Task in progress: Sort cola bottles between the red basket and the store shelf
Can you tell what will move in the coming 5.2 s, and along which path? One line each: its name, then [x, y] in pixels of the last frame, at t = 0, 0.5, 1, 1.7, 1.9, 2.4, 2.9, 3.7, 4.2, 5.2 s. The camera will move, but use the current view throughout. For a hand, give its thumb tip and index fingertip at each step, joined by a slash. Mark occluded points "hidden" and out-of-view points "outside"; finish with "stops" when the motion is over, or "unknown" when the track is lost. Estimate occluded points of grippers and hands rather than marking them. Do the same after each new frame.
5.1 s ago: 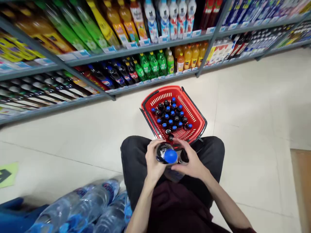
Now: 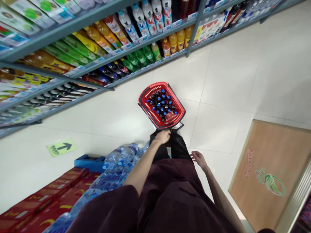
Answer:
left hand: [171, 136]/[171, 134] [154, 127]/[156, 126] [169, 130]/[171, 129] [167, 124]/[167, 124] [166, 122]/[166, 121] [168, 122]/[170, 111] [168, 121]/[167, 115] [169, 118]/[171, 112] [171, 119]/[167, 111] [170, 120]/[172, 114]
right hand: [191, 153]/[192, 153] [183, 132]/[185, 133] [173, 116]/[175, 111] [174, 116]/[173, 113] [172, 114]/[173, 112] [176, 116]/[178, 115] [175, 112]/[170, 106] [175, 109]/[166, 111] [174, 109]/[167, 109] [181, 107]/[173, 102]

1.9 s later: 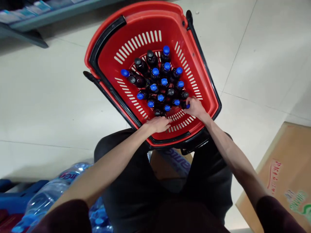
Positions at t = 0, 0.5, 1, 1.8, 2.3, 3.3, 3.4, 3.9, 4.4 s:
blue-capped Pepsi bottle: [185, 104] [205, 120] [220, 111] [221, 98] [208, 100] [223, 105] [223, 105] [230, 103] [230, 99]
left hand: [169, 126]/[170, 125] [182, 131]/[188, 105] [194, 140]/[193, 117] [209, 132]/[205, 107] [199, 129]/[187, 102] [193, 131]/[208, 113] [193, 131]/[209, 111] [195, 133]/[209, 105] [209, 134]/[198, 106]
right hand: [185, 111]/[186, 105] [237, 125]/[242, 120] [304, 112]/[223, 81] [253, 97]/[197, 103] [249, 95]/[202, 95] [283, 85]/[236, 62] [285, 87]/[233, 63] [284, 85]/[232, 65] [290, 100]/[247, 68]

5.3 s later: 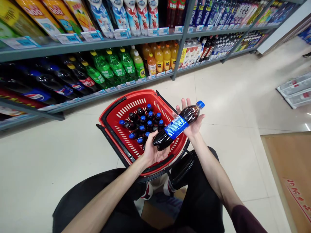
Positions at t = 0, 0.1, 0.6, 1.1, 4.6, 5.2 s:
left hand: [157, 130]/[170, 147] [159, 130]/[169, 147] [173, 140]/[170, 133] [168, 138]/[162, 127] unknown
right hand: [202, 111]/[187, 99] [203, 111]/[187, 98] [205, 109]/[184, 97] [195, 114]/[176, 103] unknown

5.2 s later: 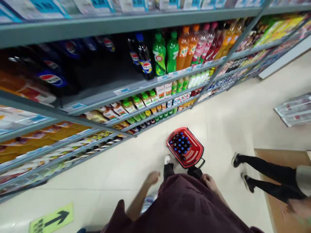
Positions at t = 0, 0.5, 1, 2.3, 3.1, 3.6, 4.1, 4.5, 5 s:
black-capped Pepsi bottle: hidden hidden [190, 154] [190, 154] [197, 170] [215, 185] [208, 184] [204, 181] [206, 180]
right hand: [203, 176]/[202, 177] [217, 174]/[218, 175] [220, 172]/[220, 172] [188, 160]/[186, 160] [201, 174]/[200, 171] [224, 194]/[219, 185] [217, 199]/[215, 190] [210, 196]/[210, 185] [211, 197]/[210, 184]

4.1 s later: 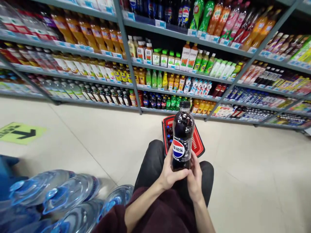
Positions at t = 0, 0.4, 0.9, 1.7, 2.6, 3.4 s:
black-capped Pepsi bottle: [183, 138] [180, 137] [182, 138] [184, 139] [192, 142] [197, 147]
left hand: [188, 171]/[181, 141] [173, 155]/[169, 135] [172, 159]/[170, 139] [177, 166]/[171, 144] [180, 180]/[179, 154] [194, 182]/[189, 174]
right hand: [186, 170]/[190, 150] [175, 172]/[187, 152] [175, 172]/[187, 152] [176, 170]/[188, 153] [187, 174]/[194, 157] [206, 168]/[185, 166]

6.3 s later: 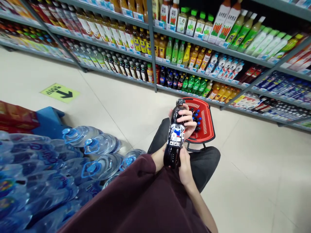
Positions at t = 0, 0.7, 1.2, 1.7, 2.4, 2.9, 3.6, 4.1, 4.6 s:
black-capped Pepsi bottle: [176, 135] [189, 131] [193, 133] [195, 134] [194, 134] [196, 134] [199, 135] [198, 135] [195, 135]
left hand: [183, 146]/[186, 141] [191, 109]/[194, 108] [193, 106]/[197, 112] [194, 108]/[198, 110] [193, 108]/[197, 110] [197, 109]/[201, 110] [201, 111]/[203, 112] [198, 109]/[202, 110] [197, 108]/[201, 110]
right hand: [180, 148]/[173, 142] [190, 146]/[187, 141] [192, 152]/[186, 145] [202, 151]/[185, 142] [200, 151]/[185, 148] [200, 146]/[186, 146] [205, 147]/[191, 148] [205, 147]/[190, 144] [200, 151]/[192, 140]

